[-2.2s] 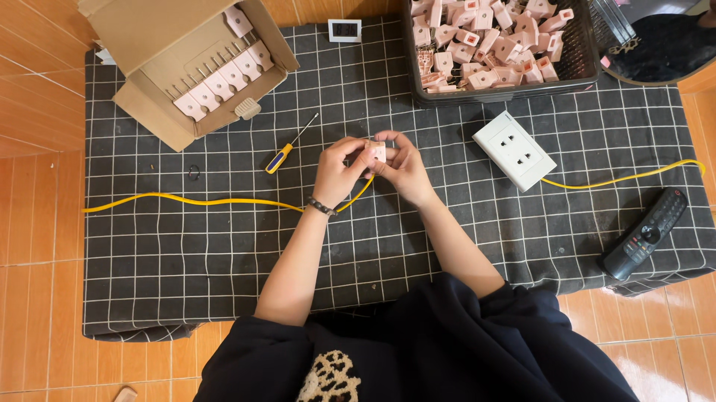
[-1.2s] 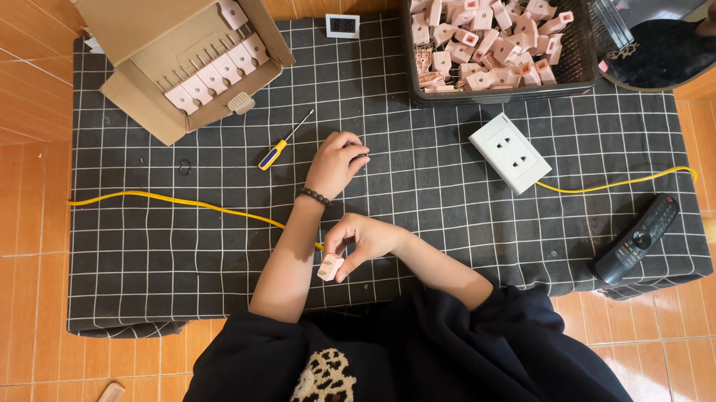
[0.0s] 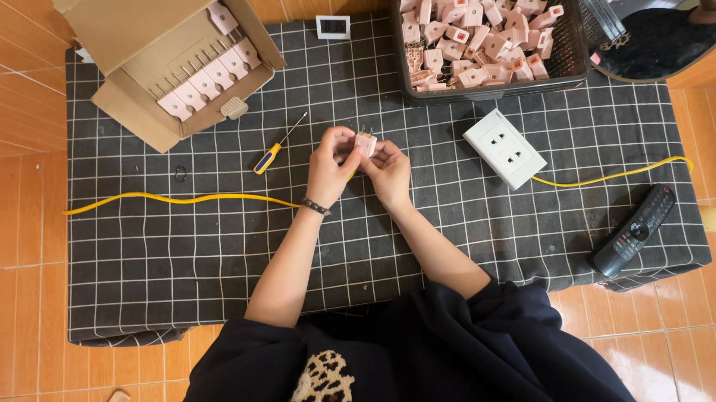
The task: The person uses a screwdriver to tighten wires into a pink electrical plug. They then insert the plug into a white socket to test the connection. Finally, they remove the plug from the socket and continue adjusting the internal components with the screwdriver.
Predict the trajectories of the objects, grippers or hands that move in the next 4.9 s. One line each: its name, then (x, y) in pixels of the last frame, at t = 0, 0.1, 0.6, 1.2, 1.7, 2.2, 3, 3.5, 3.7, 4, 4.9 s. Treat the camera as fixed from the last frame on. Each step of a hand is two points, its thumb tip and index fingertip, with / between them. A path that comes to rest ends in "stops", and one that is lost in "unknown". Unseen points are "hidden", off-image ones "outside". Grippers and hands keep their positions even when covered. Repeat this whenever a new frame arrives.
pink plug with yellow cord: (365, 144) (363, 144) (376, 136) (386, 128) (393, 128) (392, 128) (391, 131) (389, 134) stops
yellow-handled screwdriver: (276, 148) (276, 148) (279, 144) (316, 134) (337, 149) stops
left hand: (360, 148)/(352, 135) (360, 148)/(352, 131) (288, 164)/(274, 130) (321, 138)/(317, 125) (339, 157)/(337, 146) (341, 156)/(337, 150) (340, 147)/(336, 153) (345, 155)/(339, 150) (343, 147)/(333, 150) (338, 145)/(325, 128) (332, 149)/(333, 137)
right hand: (355, 152)/(362, 145) (354, 152)/(361, 145) (367, 142)/(371, 139) (377, 134)/(380, 130) (379, 134)/(389, 133) (379, 133)/(391, 134) (378, 136)/(392, 138) (377, 139)/(389, 141) stops

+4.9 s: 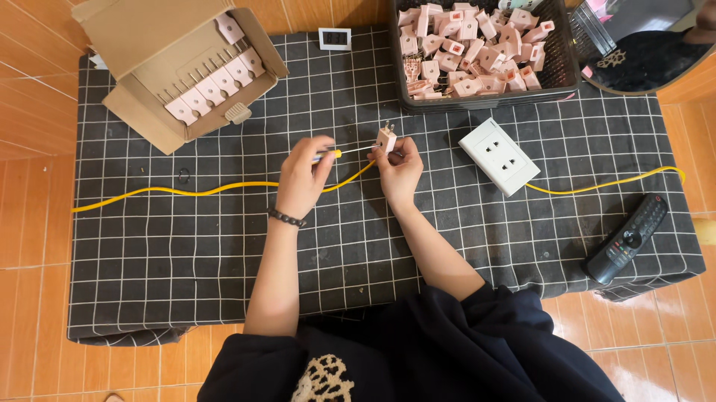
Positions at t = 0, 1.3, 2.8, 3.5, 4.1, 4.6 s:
left hand: (333, 153)/(333, 141) (329, 158)/(327, 142) (321, 155)/(316, 136) (329, 158)/(323, 135) (340, 161)/(337, 154) (338, 161)/(344, 153)

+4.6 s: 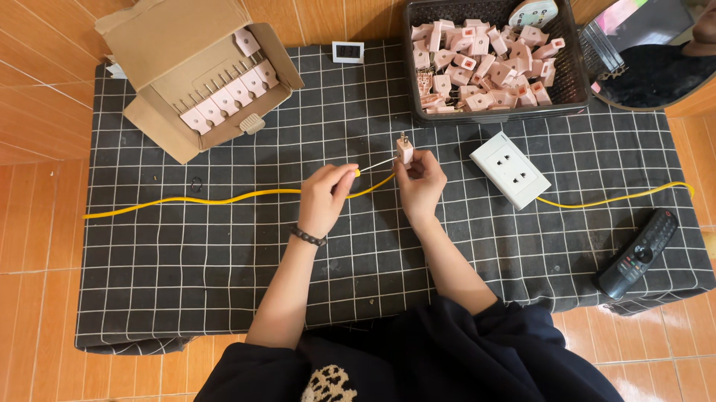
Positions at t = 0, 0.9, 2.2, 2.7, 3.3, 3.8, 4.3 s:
pink plug with yellow cord: (405, 151) (400, 151) (392, 182) (381, 174) (366, 169) (359, 167) (362, 163)
yellow-handled screwdriver: (356, 173) (361, 176) (303, 151) stops
white socket box with yellow cord: (510, 170) (510, 170) (510, 170) (511, 168) (374, 176) (372, 174) (372, 169)
left hand: (351, 172)/(357, 165) (362, 182)/(365, 173) (389, 190)/(397, 173) (380, 185)/(388, 176) (364, 173)/(362, 157) (364, 171)/(361, 161) (368, 195)/(357, 145)
right hand: (396, 160)/(406, 156) (395, 159)/(405, 155) (394, 154)/(387, 181) (465, 166)/(505, 141) (372, 202)/(377, 150) (364, 199)/(378, 151) (375, 198)/(389, 134)

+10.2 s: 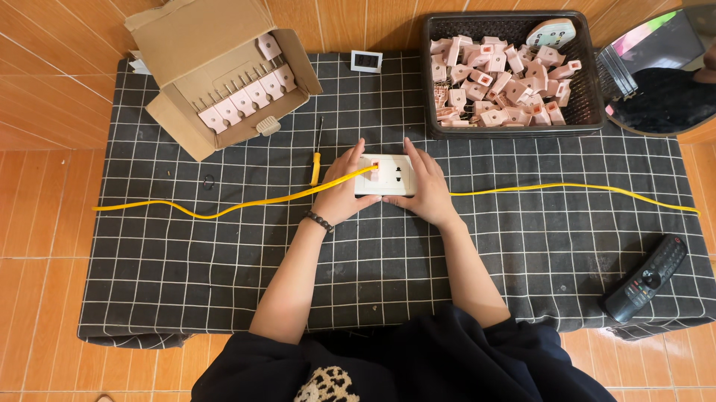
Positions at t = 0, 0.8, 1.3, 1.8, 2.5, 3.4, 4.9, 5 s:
pink plug with yellow cord: (374, 171) (374, 171) (374, 171) (374, 171) (374, 171) (383, 171) (396, 170) (396, 170)
left hand: (377, 197)/(365, 140) (378, 199)/(369, 148) (377, 199)/(368, 148) (377, 199)/(369, 149) (378, 199)/(370, 151) (384, 175)/(383, 155) (388, 196)/(380, 156) (388, 196)/(380, 156)
right hand: (384, 202)/(405, 141) (383, 202)/(396, 149) (383, 202)/(398, 148) (384, 202)/(395, 152) (383, 203)/(397, 153) (384, 206)/(397, 161) (406, 344)/(410, 339) (402, 344)/(402, 341)

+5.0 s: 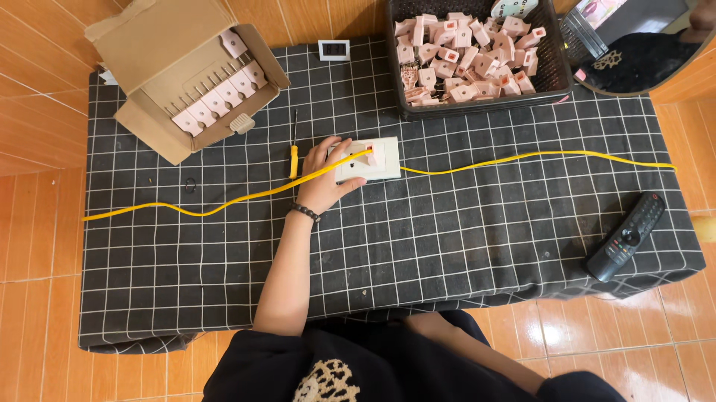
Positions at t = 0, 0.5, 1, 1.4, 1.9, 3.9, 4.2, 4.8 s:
left hand: (363, 180)/(350, 141) (364, 180)/(349, 138) (364, 180)/(346, 135) (359, 182)/(344, 132) (357, 183)/(344, 135) (357, 179)/(337, 127) stops
right hand: (395, 325)/(396, 322) (369, 314)/(367, 310) (386, 322)/(383, 318) (393, 352)/(388, 347) (385, 374)/(381, 369) unknown

